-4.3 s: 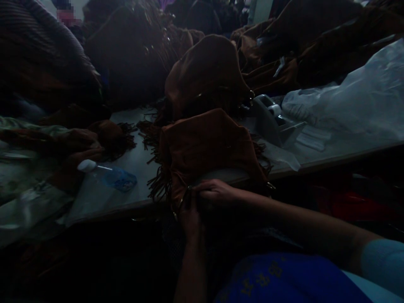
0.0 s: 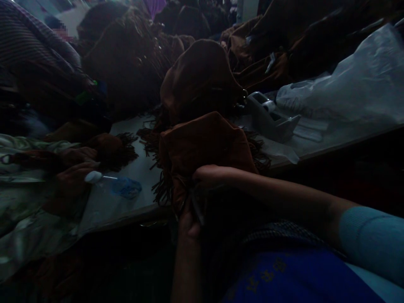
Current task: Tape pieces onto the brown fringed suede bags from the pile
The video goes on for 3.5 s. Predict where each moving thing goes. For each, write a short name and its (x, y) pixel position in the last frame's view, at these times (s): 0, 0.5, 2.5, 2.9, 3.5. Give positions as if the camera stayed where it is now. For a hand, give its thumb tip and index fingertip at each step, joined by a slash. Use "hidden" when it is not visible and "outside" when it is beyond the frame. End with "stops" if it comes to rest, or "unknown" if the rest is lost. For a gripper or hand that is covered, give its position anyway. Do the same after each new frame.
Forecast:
small translucent white wrapping piece: (198, 206) (198, 208) (195, 193) stops
left hand: (192, 196)/(194, 189) (192, 197)/(194, 194) (205, 201)/(200, 195) unknown

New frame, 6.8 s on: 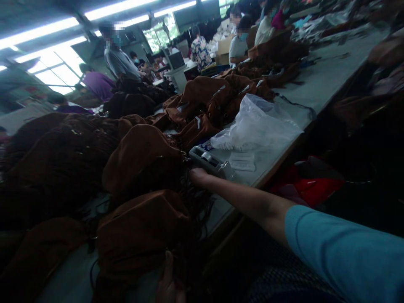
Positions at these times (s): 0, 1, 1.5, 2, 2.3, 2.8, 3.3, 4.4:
small translucent white wrapping piece: hidden (188, 180) (191, 180) (181, 200) (186, 249) (189, 251) (187, 254) hidden
right hand: (193, 180)/(192, 181) (196, 184)/(195, 184) (195, 183)/(195, 182) (180, 191)/(181, 193) (184, 240)/(186, 240) (179, 240)/(185, 241) (177, 239)/(182, 239) (180, 254)/(182, 253)

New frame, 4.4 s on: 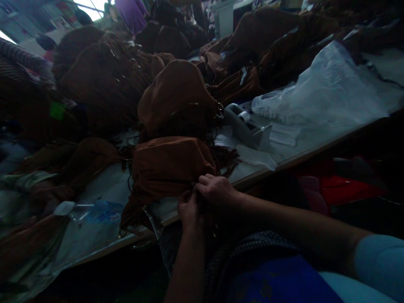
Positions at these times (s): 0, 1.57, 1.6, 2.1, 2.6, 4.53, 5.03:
strip of clear tape: hidden hidden hidden hidden hidden (255, 119) (265, 122)
left hand: (196, 188)/(192, 191) (200, 196)/(199, 192) (200, 195)/(199, 191) (197, 188)/(200, 188) (196, 184)/(200, 186) unknown
right hand: (200, 191)/(201, 191) (201, 190)/(203, 191) (201, 191)/(202, 191) (203, 197)/(201, 191) (207, 208)/(204, 202) (258, 120)/(261, 127) (269, 123)/(270, 129)

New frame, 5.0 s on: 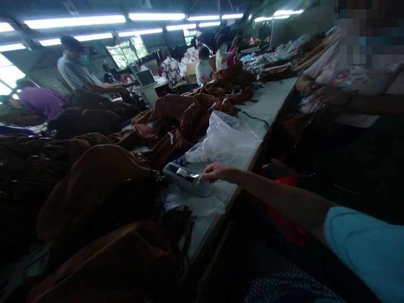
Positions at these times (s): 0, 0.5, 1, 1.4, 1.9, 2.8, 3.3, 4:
strip of clear tape: (198, 178) (191, 215) hidden hidden hidden hidden hidden hidden
right hand: (200, 178)/(205, 180) (191, 222)/(196, 222) outside (156, 302)/(166, 300) (163, 300)/(167, 299) outside outside outside

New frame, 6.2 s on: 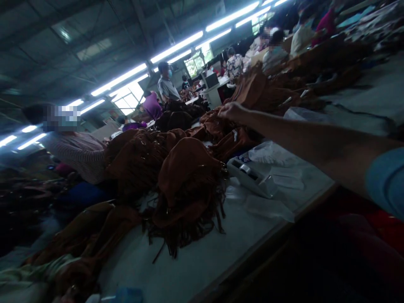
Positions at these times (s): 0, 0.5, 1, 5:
brown fringed suede bag: (188, 181) (183, 184) (176, 206) (205, 214)

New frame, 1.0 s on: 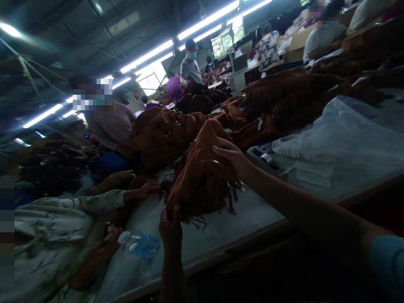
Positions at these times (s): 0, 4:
brown fringed suede bag: (203, 173) (220, 192)
left hand: (178, 206)/(173, 204) (227, 247)/(227, 244)
right hand: (216, 149)/(208, 139) (246, 233)/(249, 240)

